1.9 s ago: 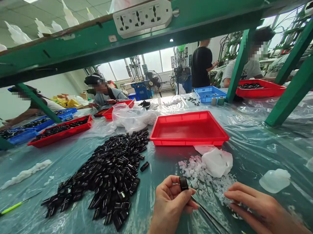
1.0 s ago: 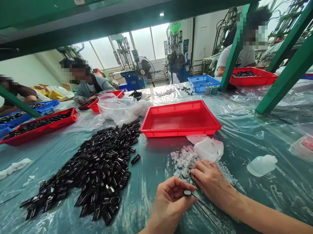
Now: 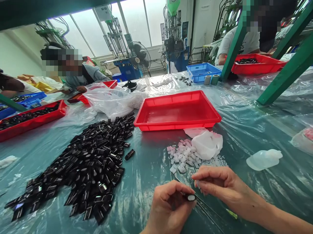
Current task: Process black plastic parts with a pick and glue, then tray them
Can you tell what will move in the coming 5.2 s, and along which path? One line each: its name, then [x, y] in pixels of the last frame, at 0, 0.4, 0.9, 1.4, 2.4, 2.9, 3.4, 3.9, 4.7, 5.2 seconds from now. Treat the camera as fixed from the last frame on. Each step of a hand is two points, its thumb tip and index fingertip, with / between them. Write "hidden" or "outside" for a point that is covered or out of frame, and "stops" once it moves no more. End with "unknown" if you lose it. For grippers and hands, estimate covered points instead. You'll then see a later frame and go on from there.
black plastic shell: [191, 199] [191, 198] [194, 203] [195, 204] [189, 208] [190, 208] [190, 208] [189, 206] [189, 197] [198, 205]
small white plastic insert: [198, 184] [196, 185] [196, 190] [196, 194] [190, 206] [190, 205] [190, 205] [190, 203] [188, 187] [198, 201]
left hand: [197, 199]/[194, 197] [198, 199]/[194, 198] [206, 212]/[198, 207] [204, 212]/[194, 206] [203, 212]/[192, 211] [203, 213]/[192, 213] [202, 211]/[192, 213] [203, 210]/[193, 213] [195, 195]/[191, 198] [206, 211]/[202, 210]
right hand: [199, 185]/[193, 184] [198, 189]/[195, 184] [200, 192]/[197, 193] [201, 197]/[196, 200] [202, 213]/[190, 215] [200, 211]/[188, 210] [200, 212]/[191, 216] [199, 212]/[192, 217] [206, 175]/[209, 185] [201, 195]/[208, 197]

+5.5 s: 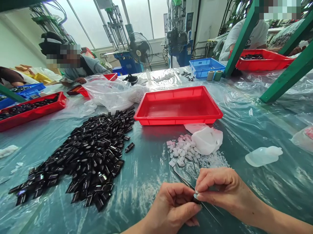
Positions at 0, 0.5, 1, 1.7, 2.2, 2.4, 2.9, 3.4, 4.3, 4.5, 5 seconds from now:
black plastic shell: [196, 200] [193, 195] [191, 194] [185, 188] [185, 188] [186, 186] [188, 187] [190, 189] [192, 194] [191, 192] [189, 192]
small white plastic insert: [196, 195] [192, 191] [191, 190] [185, 178] [179, 177] [177, 178] hidden hidden hidden hidden hidden
left hand: [205, 204]/[201, 203] [199, 198]/[198, 199] [198, 198]/[196, 199] [190, 187]/[187, 173] [184, 176]/[181, 175] [184, 178]/[177, 177] [186, 180]/[184, 179] [187, 182]/[185, 180] [189, 186]/[188, 185] [188, 186]/[184, 179] [184, 179]/[189, 176]
right hand: [198, 196]/[199, 199] [199, 192]/[192, 194] [199, 193]/[191, 194] [208, 166]/[206, 171] [198, 178]/[202, 187] [200, 180]/[201, 190] [196, 194]/[198, 192] [200, 199]/[202, 195] [200, 200]/[195, 192] [200, 201]/[192, 187] [196, 208]/[198, 197]

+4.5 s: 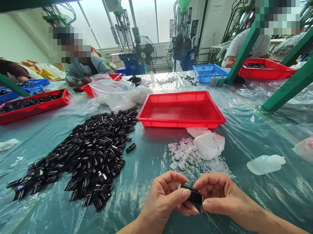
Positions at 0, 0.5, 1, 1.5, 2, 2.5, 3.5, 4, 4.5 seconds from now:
black plastic shell: [194, 196] [191, 196] [191, 197] [191, 197] [193, 200] [192, 200] [172, 118] [185, 118] [185, 118]
black plastic shell: [131, 148] [131, 148] [131, 148] [131, 148] [131, 148] [131, 148] [129, 150] [128, 151] [152, 160]
left hand: [191, 189]/[186, 183] [186, 182]/[192, 180] [189, 188]/[194, 177] [191, 188]/[186, 181] [193, 190]/[185, 187] [185, 180]/[188, 189] [170, 114]/[166, 111] [125, 152]/[130, 150] [156, 155]/[157, 156]
right hand: [203, 205]/[194, 191] [198, 212]/[200, 201] [198, 214]/[194, 195] [198, 218]/[186, 181] [198, 219]/[185, 187] [196, 217]/[183, 186] [198, 209]/[184, 181] [195, 205]/[183, 184] [198, 198]/[185, 182]

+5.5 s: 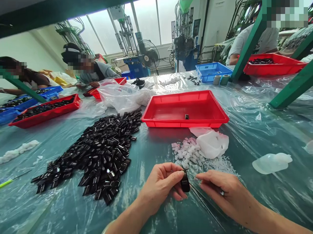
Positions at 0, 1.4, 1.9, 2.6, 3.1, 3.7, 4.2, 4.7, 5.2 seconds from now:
black plastic shell: [185, 182] [183, 175] [185, 176] [193, 179] [191, 179] [192, 182] [197, 190] [202, 198] [207, 209]
small green needle pick: hidden [210, 192] hidden hidden hidden [215, 199] [216, 204] stops
translucent glue bottle: [271, 163] [271, 163] [271, 163] [271, 163] [271, 163] [271, 163] [271, 163] [257, 167] [227, 185]
left hand: [185, 170]/[185, 175] [181, 164]/[182, 170] [182, 165]/[184, 170] [190, 169]/[190, 173] [190, 171]/[188, 174] [196, 185]/[193, 183] [198, 192]/[198, 191] [208, 201]/[204, 199] [217, 217]/[208, 206]
right hand: [204, 182]/[197, 181] [217, 192]/[219, 200] [204, 208]/[204, 213] [197, 185]/[200, 195] [200, 192]/[207, 202] [211, 186]/[216, 192] [279, 167]/outside [249, 170]/[245, 155] [237, 181]/[216, 175]

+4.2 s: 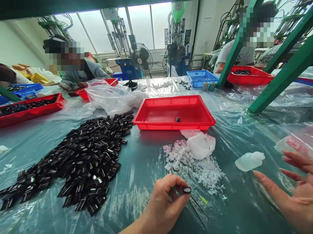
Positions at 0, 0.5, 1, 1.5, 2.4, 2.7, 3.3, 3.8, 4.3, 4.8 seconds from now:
black plastic shell: [186, 191] [192, 197] [196, 207] [197, 208] stops
translucent glue bottle: [249, 161] [239, 166] [213, 184] [210, 190] [210, 190] [209, 188] [213, 192] [209, 188] [213, 194] [209, 189]
left hand: [188, 194]/[188, 192] [197, 202]/[193, 200] [205, 216]/[196, 206] [203, 217]/[197, 208] [203, 217]/[199, 209] [203, 219]/[198, 209] [204, 219]/[201, 211] [204, 224]/[199, 210] [204, 226]/[202, 214] [205, 227]/[201, 215]
right hand: [256, 165]/[282, 149] [232, 169]/[229, 156] [222, 180]/[203, 175] [221, 191]/[199, 183] [220, 189]/[200, 183] [217, 187]/[199, 180] [222, 190]/[203, 186] [216, 186]/[200, 180] [220, 188]/[204, 186] [218, 188]/[201, 181]

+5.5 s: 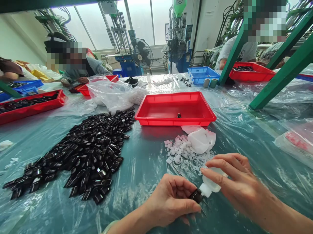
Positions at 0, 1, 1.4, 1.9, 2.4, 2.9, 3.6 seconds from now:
black plastic shell: [196, 196] [187, 184] [185, 184] stops
translucent glue bottle: [213, 180] [240, 150] stops
left hand: [204, 208]/[200, 198] [193, 188]/[188, 185] [189, 189]/[187, 184] [188, 189]/[188, 187] [190, 190]/[187, 188] [188, 191]/[187, 188] [191, 186]/[187, 188]
right hand: [221, 174]/[204, 173] [241, 158]/[251, 145] [194, 159]/[194, 163] [195, 156]/[193, 160] [190, 183]/[188, 183] [191, 181]/[186, 181] [192, 184]/[182, 185]

